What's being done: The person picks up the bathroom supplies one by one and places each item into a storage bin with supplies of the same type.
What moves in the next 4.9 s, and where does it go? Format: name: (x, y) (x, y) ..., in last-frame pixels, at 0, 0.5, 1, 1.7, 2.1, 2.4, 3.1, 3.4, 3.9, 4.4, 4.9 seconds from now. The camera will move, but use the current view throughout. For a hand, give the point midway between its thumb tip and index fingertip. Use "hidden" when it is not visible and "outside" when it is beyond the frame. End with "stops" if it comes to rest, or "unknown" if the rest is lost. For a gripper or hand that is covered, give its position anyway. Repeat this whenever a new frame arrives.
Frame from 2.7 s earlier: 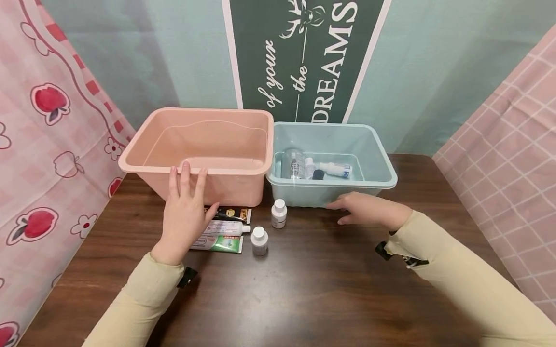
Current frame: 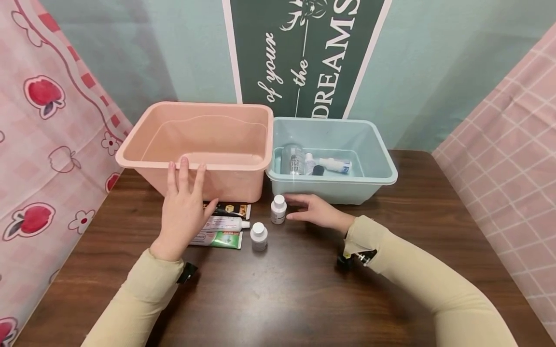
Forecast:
small white plastic bottle: (278, 210) (279, 209) (278, 210) (274, 210) (273, 213) (272, 213) (277, 217) (279, 216) (287, 216) (296, 218) (308, 217)
right hand: (289, 208) (284, 209) (279, 209) (277, 211) (276, 216) (277, 216) (284, 214) (288, 215) (295, 215) (305, 215) (318, 216)

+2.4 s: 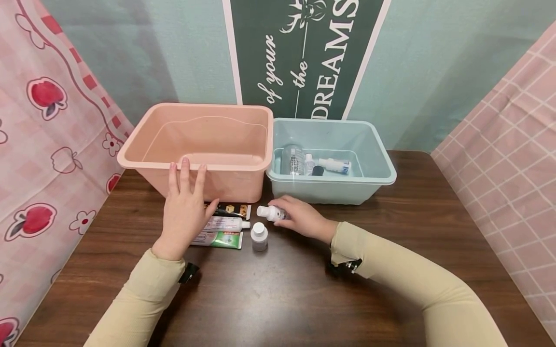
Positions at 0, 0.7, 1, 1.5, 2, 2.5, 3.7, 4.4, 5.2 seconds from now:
small white plastic bottle: (272, 213) (277, 217) (279, 216) (287, 216) (295, 218) (307, 217) (317, 214) (317, 213) (327, 212)
right hand: (277, 216) (284, 214) (288, 215) (295, 215) (305, 215) (317, 216) (327, 214) (329, 212) (339, 212)

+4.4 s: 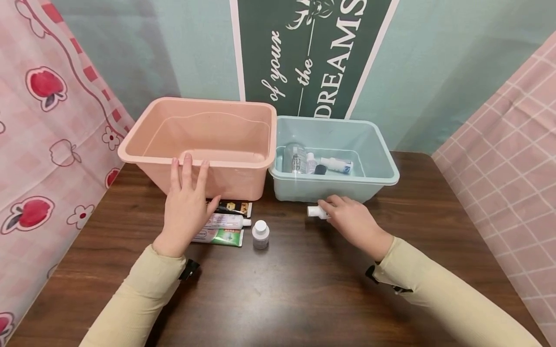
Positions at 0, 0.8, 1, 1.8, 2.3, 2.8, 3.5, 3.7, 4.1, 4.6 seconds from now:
small white plastic bottle: (320, 212) (330, 211) (331, 211) (333, 212) (334, 213) (336, 213) (335, 211) (335, 210) (339, 210) (341, 209)
right hand: (332, 211) (342, 212) (343, 213) (344, 214) (347, 214) (348, 214) (347, 212) (348, 211) (350, 211) (353, 210)

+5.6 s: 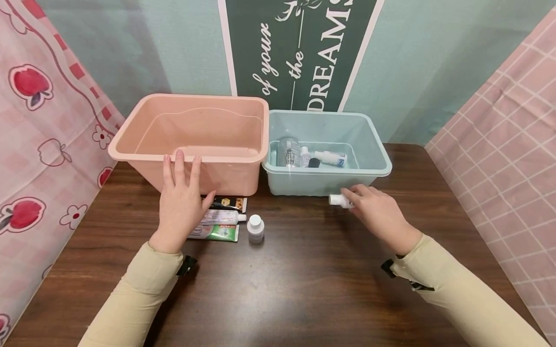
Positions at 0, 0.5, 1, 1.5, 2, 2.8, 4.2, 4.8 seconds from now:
small white plastic bottle: (341, 200) (346, 200) (348, 198) (349, 194) (355, 187) (357, 178) (366, 164) (366, 161)
right hand: (355, 200) (358, 201) (360, 199) (361, 195) (367, 188) (370, 179) (375, 166) (375, 162)

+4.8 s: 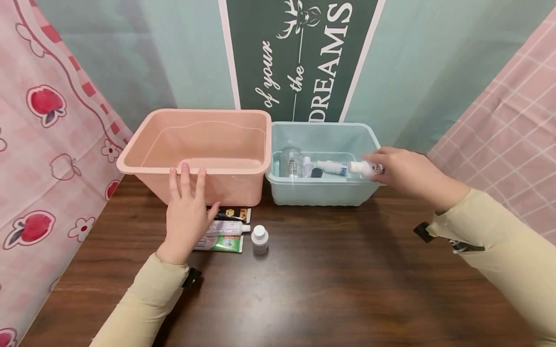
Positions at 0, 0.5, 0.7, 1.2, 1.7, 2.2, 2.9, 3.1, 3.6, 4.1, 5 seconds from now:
small white plastic bottle: (367, 169) (361, 167) (359, 165) (355, 161) (352, 160) (352, 155) (346, 154) (345, 153) (343, 150) (331, 174) (331, 174)
right hand: (376, 170) (370, 168) (368, 166) (364, 163) (361, 162) (362, 157) (356, 154) (355, 153) (354, 148) (357, 149) (361, 157)

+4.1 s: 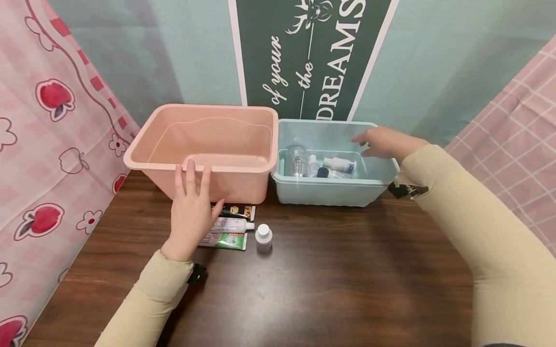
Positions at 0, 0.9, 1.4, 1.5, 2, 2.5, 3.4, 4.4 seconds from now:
right hand: (366, 149) (370, 158) (369, 166) (369, 167) (369, 171) (370, 178) (370, 191) (365, 205)

